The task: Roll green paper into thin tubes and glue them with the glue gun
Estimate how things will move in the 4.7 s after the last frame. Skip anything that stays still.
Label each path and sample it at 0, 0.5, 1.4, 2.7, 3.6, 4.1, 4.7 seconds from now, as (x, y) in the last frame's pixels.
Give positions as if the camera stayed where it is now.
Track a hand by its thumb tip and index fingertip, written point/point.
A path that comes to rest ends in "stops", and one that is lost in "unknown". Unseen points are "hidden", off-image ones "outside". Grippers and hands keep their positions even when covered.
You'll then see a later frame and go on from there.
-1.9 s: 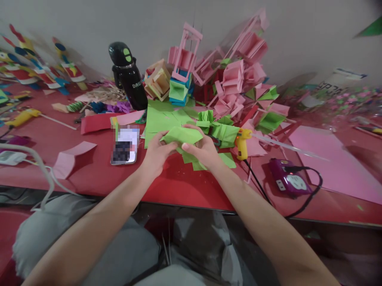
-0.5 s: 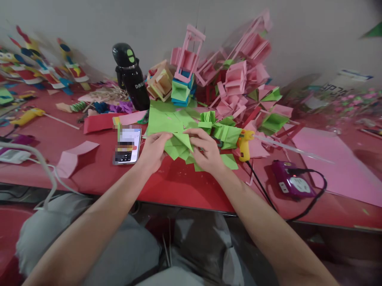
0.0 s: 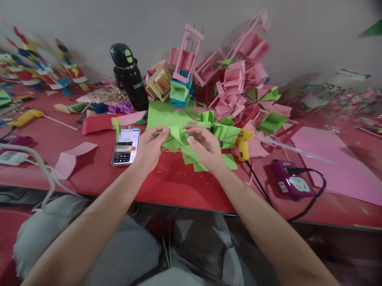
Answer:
folded green paper piece: (175, 139) (180, 147) (180, 144) (181, 147) (184, 143) (180, 142) (181, 139)
left hand: (172, 128)/(169, 131) (178, 139)/(178, 141) (177, 137)/(175, 139) (181, 141)/(179, 142) (187, 147)/(182, 137) (175, 135)/(174, 133) (177, 136)/(172, 133)
right hand: (188, 140)/(186, 135) (185, 142)/(183, 141) (185, 138)/(186, 137) (185, 137)/(184, 138) (188, 134)/(190, 142) (190, 133)/(192, 141) (191, 132)/(195, 140)

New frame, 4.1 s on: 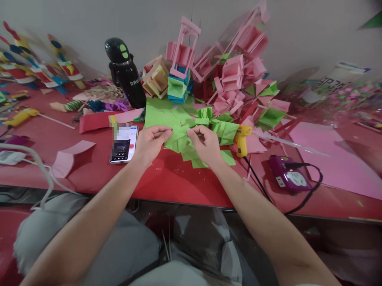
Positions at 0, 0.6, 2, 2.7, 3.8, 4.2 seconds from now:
right hand: (188, 130)/(191, 138) (189, 128)/(193, 137) (178, 140)/(187, 150) (179, 138)/(184, 148) (181, 137)/(186, 143) (184, 135)/(188, 142)

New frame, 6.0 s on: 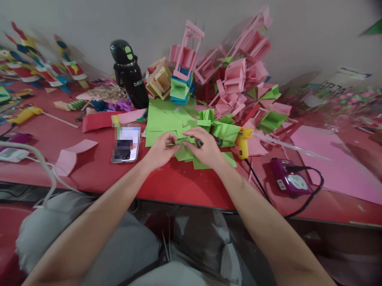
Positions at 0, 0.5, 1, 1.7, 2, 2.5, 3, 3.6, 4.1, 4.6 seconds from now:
folded green paper piece: (181, 144) (181, 149) (182, 156) (180, 159) (180, 159) (181, 158) (179, 157) (180, 155) (179, 151) (179, 149)
left hand: (182, 146)/(177, 143) (182, 146)/(181, 144) (180, 152)/(177, 152) (176, 154)/(176, 154) (173, 154)/(174, 157) (175, 152)/(177, 154) (175, 151)/(178, 151) (177, 150)/(179, 149) (175, 146)/(176, 144) (178, 147)/(174, 143)
right hand: (183, 143)/(181, 137) (184, 145)/(181, 144) (184, 150)/(180, 150) (185, 151)/(180, 152) (187, 153)/(182, 156) (187, 150)/(182, 152) (184, 152)/(181, 151) (188, 149)/(179, 150) (188, 146)/(179, 144) (188, 147)/(177, 145)

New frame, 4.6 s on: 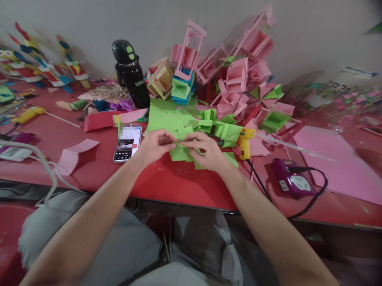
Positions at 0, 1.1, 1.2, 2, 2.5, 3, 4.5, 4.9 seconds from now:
right hand: (190, 147)/(178, 145) (183, 147)/(183, 147) (183, 146)/(183, 146) (184, 146)/(184, 149) (187, 147)/(180, 148) (188, 147)/(183, 148) (184, 148)/(185, 152) (185, 147)/(183, 150)

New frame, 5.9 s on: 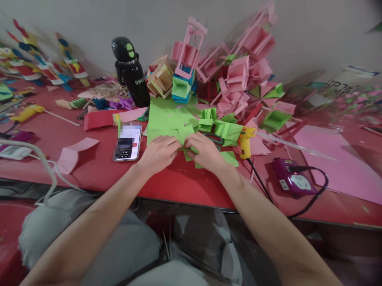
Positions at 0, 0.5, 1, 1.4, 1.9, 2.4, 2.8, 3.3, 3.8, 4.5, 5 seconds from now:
left hand: (172, 149)/(179, 150) (172, 153)/(180, 154) (175, 150)/(183, 148) (176, 154)/(181, 154) (176, 150)/(182, 150) (177, 150)/(179, 151) (176, 150)/(180, 150) (172, 160)/(182, 156) (161, 165)/(183, 155) (179, 154)/(181, 154) (176, 148)/(180, 148)
right hand: (190, 150)/(185, 152) (189, 156)/(183, 155) (187, 153)/(185, 156) (185, 156)/(187, 157) (187, 152)/(187, 154) (187, 150)/(188, 153) (189, 152)/(187, 153) (190, 157)/(185, 159) (199, 161)/(185, 160) (197, 158)/(184, 156) (195, 145)/(193, 147)

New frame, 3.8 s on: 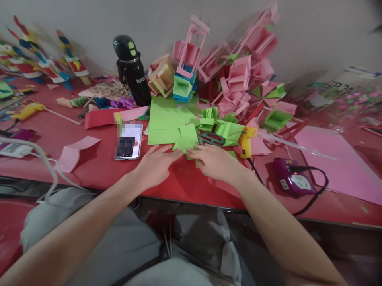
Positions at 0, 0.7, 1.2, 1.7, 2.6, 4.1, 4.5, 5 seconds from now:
folded green paper piece: (184, 146) (186, 148) (188, 146) (188, 140) (190, 142) (190, 149) (182, 136) (185, 141)
left hand: (162, 164)/(184, 154) (180, 153)/(182, 153) (177, 147)/(181, 147) (180, 146)/(184, 139) (189, 151)/(190, 143) (190, 160)/(188, 141) (177, 146)/(178, 131) (184, 151)/(188, 135)
right hand: (200, 160)/(186, 159) (199, 157)/(185, 155) (196, 144)/(194, 146) (186, 143)/(200, 153) (195, 141)/(203, 149) (195, 145)/(191, 143) (195, 135)/(193, 141) (188, 143)/(196, 145)

